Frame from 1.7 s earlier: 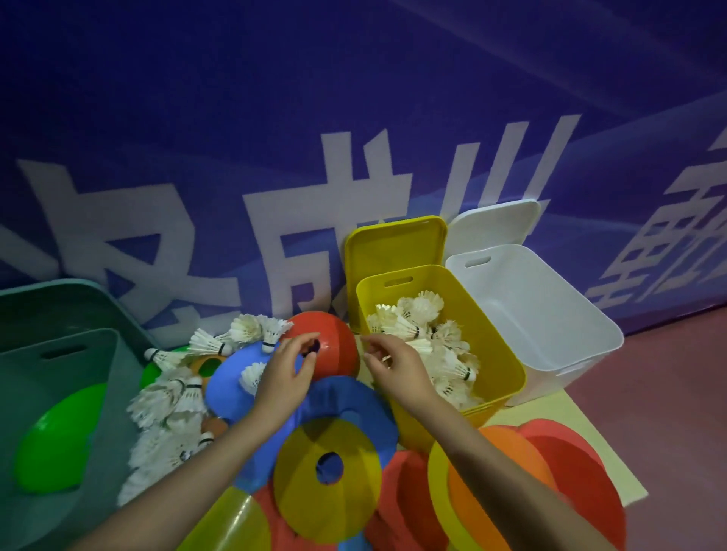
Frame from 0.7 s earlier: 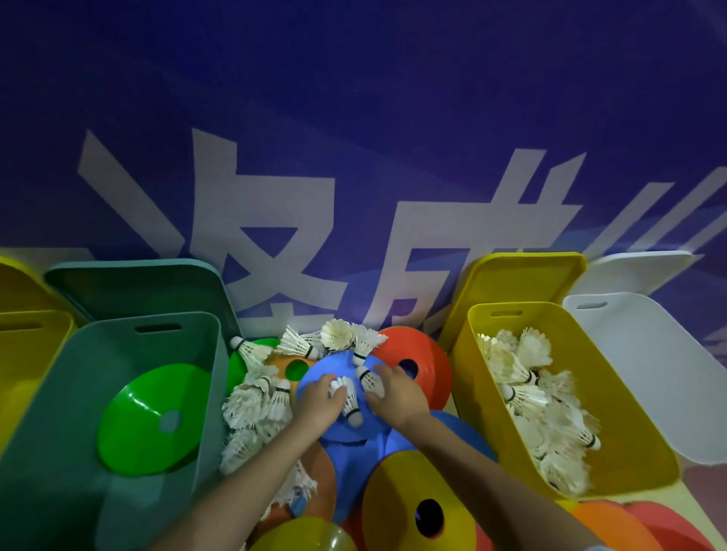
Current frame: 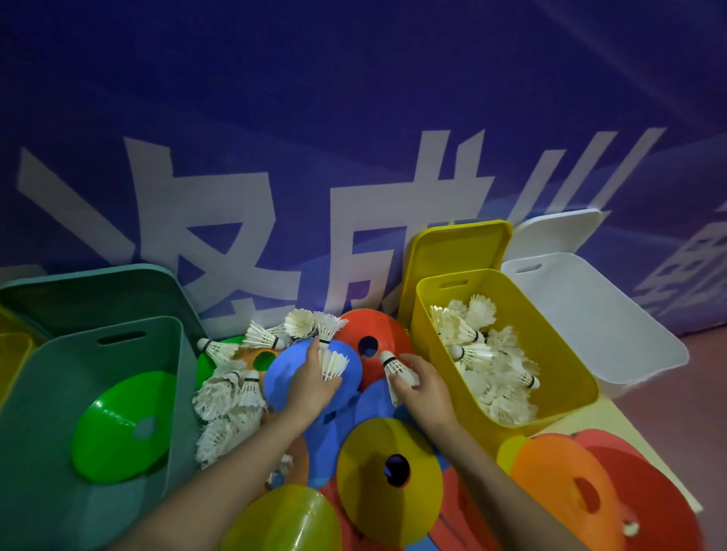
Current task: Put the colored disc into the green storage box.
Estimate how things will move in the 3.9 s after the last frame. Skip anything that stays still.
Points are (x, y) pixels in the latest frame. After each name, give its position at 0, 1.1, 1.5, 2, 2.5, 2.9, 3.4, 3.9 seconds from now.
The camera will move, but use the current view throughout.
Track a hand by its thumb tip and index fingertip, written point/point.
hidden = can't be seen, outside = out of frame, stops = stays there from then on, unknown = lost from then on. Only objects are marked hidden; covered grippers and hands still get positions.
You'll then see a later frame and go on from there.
white shuttlecock: (332, 364) (479, 345) (476, 356) stops
white shuttlecock: (398, 369) (541, 389) (535, 404) (544, 401) stops
white shuttlecock: (264, 336) (264, 336) (264, 336) (264, 336) (264, 336) (264, 336) (265, 335) (284, 356)
left hand: (337, 376)/(315, 336) (500, 354)/(479, 324) (502, 374)/(484, 345) (502, 378)/(496, 358) (409, 354)/(418, 333) (268, 366)/(253, 348) (259, 329)/(248, 315) (273, 339)/(285, 328)
right hand: (391, 372)/(397, 357) (541, 395)/(525, 378) (532, 393)/(520, 382) (533, 371)/(521, 348) (464, 338)/(457, 325) (365, 346)/(370, 342) (324, 316)/(333, 305) (338, 338)/(341, 350)

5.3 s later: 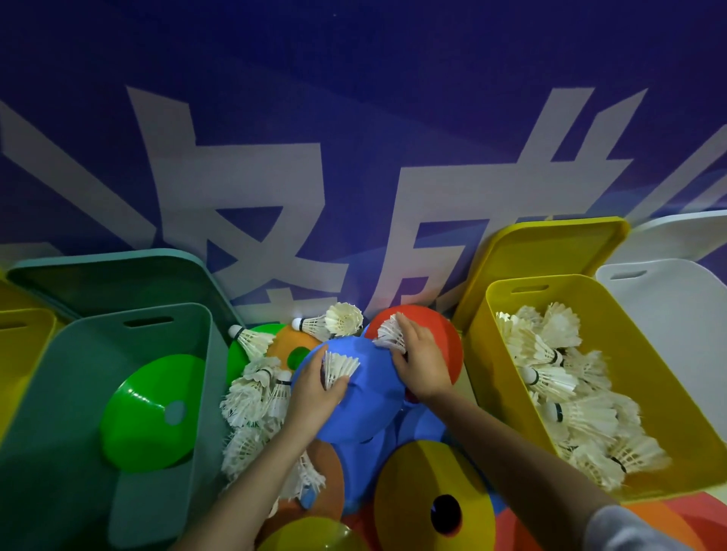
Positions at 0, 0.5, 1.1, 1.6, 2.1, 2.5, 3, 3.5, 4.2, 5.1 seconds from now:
white shuttlecock: (338, 367) (353, 367) (481, 340) (546, 352) (544, 350) (544, 350) (544, 350) (544, 350) hidden hidden
white shuttlecock: (392, 333) (420, 342) (607, 353) (624, 367) (602, 374) (604, 380) stops
white shuttlecock: hidden hidden hidden hidden hidden hidden (259, 406) (259, 406) (256, 385) (373, 399)
white shuttlecock: (343, 319) (343, 319) (343, 319) (343, 319) (343, 319) (343, 319) (343, 319) (343, 319) (337, 318) (475, 332)
left hand: (347, 376)/(328, 345) (360, 379)/(342, 345) (495, 360)/(482, 317) (568, 397)/(561, 346) (571, 387)/(567, 366) (564, 381)/(571, 365) (369, 416)/(372, 390) (266, 408)/(245, 379) (267, 387)/(253, 364) (380, 396)/(373, 381)
right hand: (393, 345)/(398, 312) (422, 352)/(427, 330) (602, 373)/(610, 346) (638, 381)/(631, 351) (600, 385)/(587, 366) (642, 387)/(627, 368) (473, 404)/(462, 408) (372, 355)/(366, 344) (324, 341)/(340, 301) (477, 336)/(488, 308)

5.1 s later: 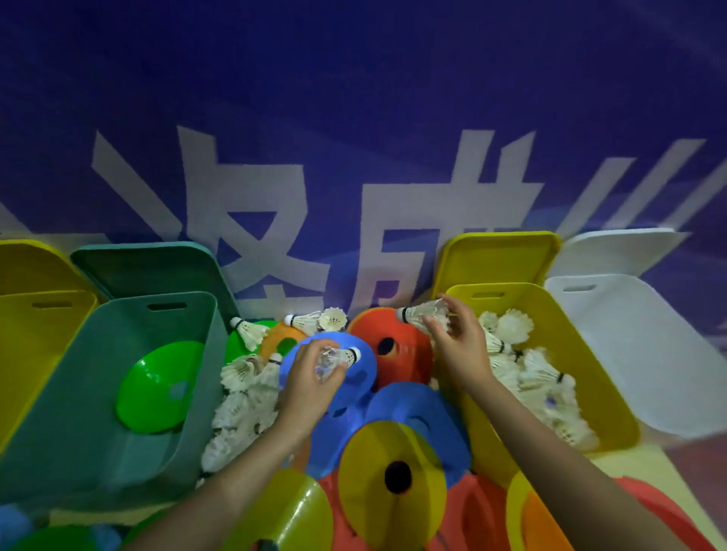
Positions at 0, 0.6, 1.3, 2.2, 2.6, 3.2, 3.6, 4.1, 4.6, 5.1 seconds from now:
white shuttlecock: (337, 359) (506, 343) (503, 349) (501, 348) (506, 349) stops
white shuttlecock: (426, 315) (585, 384) (586, 386) (531, 333) (547, 337) stops
white shuttlecock: hidden hidden hidden hidden hidden hidden (265, 430) (264, 418) (207, 437) (144, 504)
white shuttlecock: hidden hidden hidden hidden hidden hidden (285, 439) (285, 439) (274, 441) (260, 434)
left hand: (345, 361)/(340, 348) (498, 340)/(495, 329) (491, 335)/(475, 334) (486, 335)/(487, 330) (485, 327)/(487, 318) (347, 375)/(349, 360) (274, 437)/(260, 407) (276, 436)/(279, 391) (226, 436)/(211, 397) (169, 503)/(144, 464)
right hand: (426, 316)/(437, 296) (581, 384)/(596, 366) (581, 386)/(592, 361) (546, 337)/(537, 323) (561, 342)/(553, 328) (422, 386)/(413, 379) (314, 433)/(311, 418) (315, 434)/(310, 421) (269, 444)/(270, 420) (262, 444)/(280, 406)

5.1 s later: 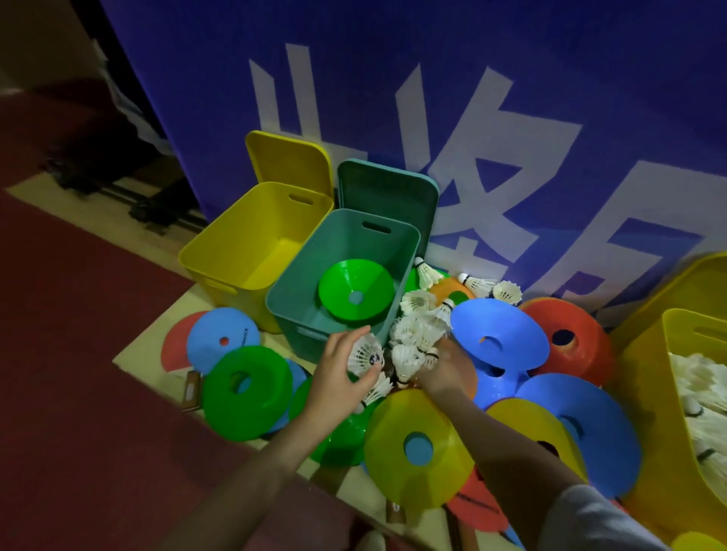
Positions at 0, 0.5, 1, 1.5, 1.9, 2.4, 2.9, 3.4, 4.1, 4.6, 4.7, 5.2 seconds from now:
white shuttlecock: (365, 356) (452, 348) (622, 370) (719, 348) (702, 344) (724, 353) stops
white shuttlecock: (413, 360) (501, 356) outside outside outside outside hidden hidden hidden hidden hidden hidden
white shuttlecock: hidden (437, 313) (437, 313) (437, 313) (437, 313) (437, 313) (437, 313) (437, 313) (444, 316) (448, 306) (449, 305) (502, 301)
white shuttlecock: (507, 293) (507, 293) (507, 293) (507, 293) (507, 293) (507, 293) (507, 293) (507, 293) (506, 293) (501, 297) (504, 297) (619, 293)
left hand: (379, 364)/(371, 329) (471, 361)/(464, 329) (648, 387)/(646, 353) outside (719, 356)/(706, 323) (695, 342)/(705, 335) (666, 376)/(668, 358) (503, 333)/(505, 313) (454, 317)/(444, 304) (456, 305)/(449, 295) (458, 303)/(449, 293) (508, 299)/(504, 283)
right hand: (418, 367)/(438, 345) (494, 358)/(504, 335) outside outside outside outside (673, 380)/(671, 366) (643, 337)/(638, 316) (502, 295)/(522, 282) (489, 299)/(511, 292) (494, 296)/(517, 287) (611, 291)/(645, 281)

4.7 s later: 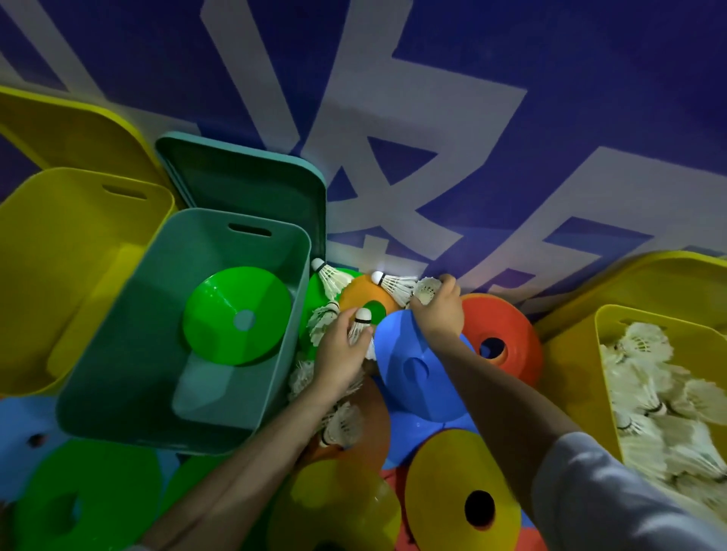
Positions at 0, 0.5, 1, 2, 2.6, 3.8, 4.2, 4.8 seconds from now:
white shuttlecock: (360, 325) (424, 342) (654, 458) (680, 440) (664, 471) hidden hidden hidden
white shuttlecock: (426, 291) (559, 309) outside outside (719, 485) hidden hidden hidden
white shuttlecock: (272, 468) (272, 468) (272, 468) (272, 468) (272, 468) (270, 467) (280, 462) (333, 438)
white shuttlecock: hidden hidden hidden hidden (432, 494) (337, 420) (334, 408) (482, 439)
left hand: (371, 326)/(360, 307) (430, 339)/(424, 313) (667, 455)/(661, 418) (680, 440)/(679, 415) (621, 436)/(608, 396) (264, 481)/(228, 446) (287, 477)/(259, 435) (338, 464)/(320, 411)
right hand: (415, 298)/(440, 281) (553, 318)/(590, 298) outside outside (713, 511)/(695, 493) (332, 429)/(340, 394) (344, 421)/(334, 406) (498, 415)/(491, 395)

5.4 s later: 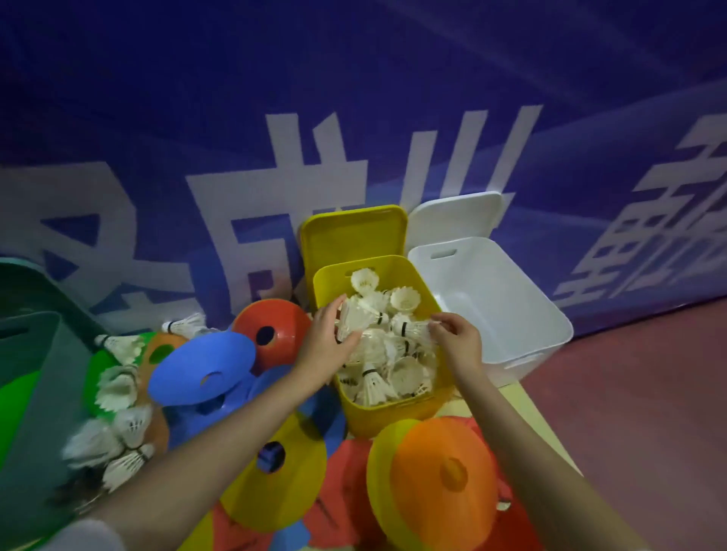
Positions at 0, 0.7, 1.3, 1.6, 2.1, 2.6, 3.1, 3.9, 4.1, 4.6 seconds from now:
white shuttlecock: (354, 317) (377, 317) hidden hidden hidden hidden hidden hidden hidden hidden
white shuttlecock: (415, 331) (398, 309) hidden hidden hidden hidden hidden hidden hidden hidden
black shuttlecock: (77, 490) (77, 490) (77, 490) (77, 490) (102, 485) (108, 477) (98, 469) (292, 334) (336, 312) (339, 284)
white shuttlecock: (133, 425) (133, 425) (133, 425) (133, 425) (133, 425) (124, 427) (132, 428) (361, 320) (412, 331) (416, 331)
left hand: (359, 328)/(344, 293) (361, 333)/(359, 311) (322, 332)/(326, 310) (215, 412)/(215, 390) (101, 504)/(71, 473) (109, 484)/(67, 464) (101, 472)/(61, 449) (304, 341)/(284, 308) (348, 319)/(329, 284) (352, 289)/(330, 261)
right hand: (432, 325)/(428, 317) (404, 311)/(398, 302) (370, 311)/(369, 297) (274, 355)/(269, 349) (130, 437)/(132, 422) (142, 437)/(123, 399) (123, 437)/(137, 402) (364, 313)/(376, 302) (425, 319)/(429, 312) (414, 359)/(411, 354)

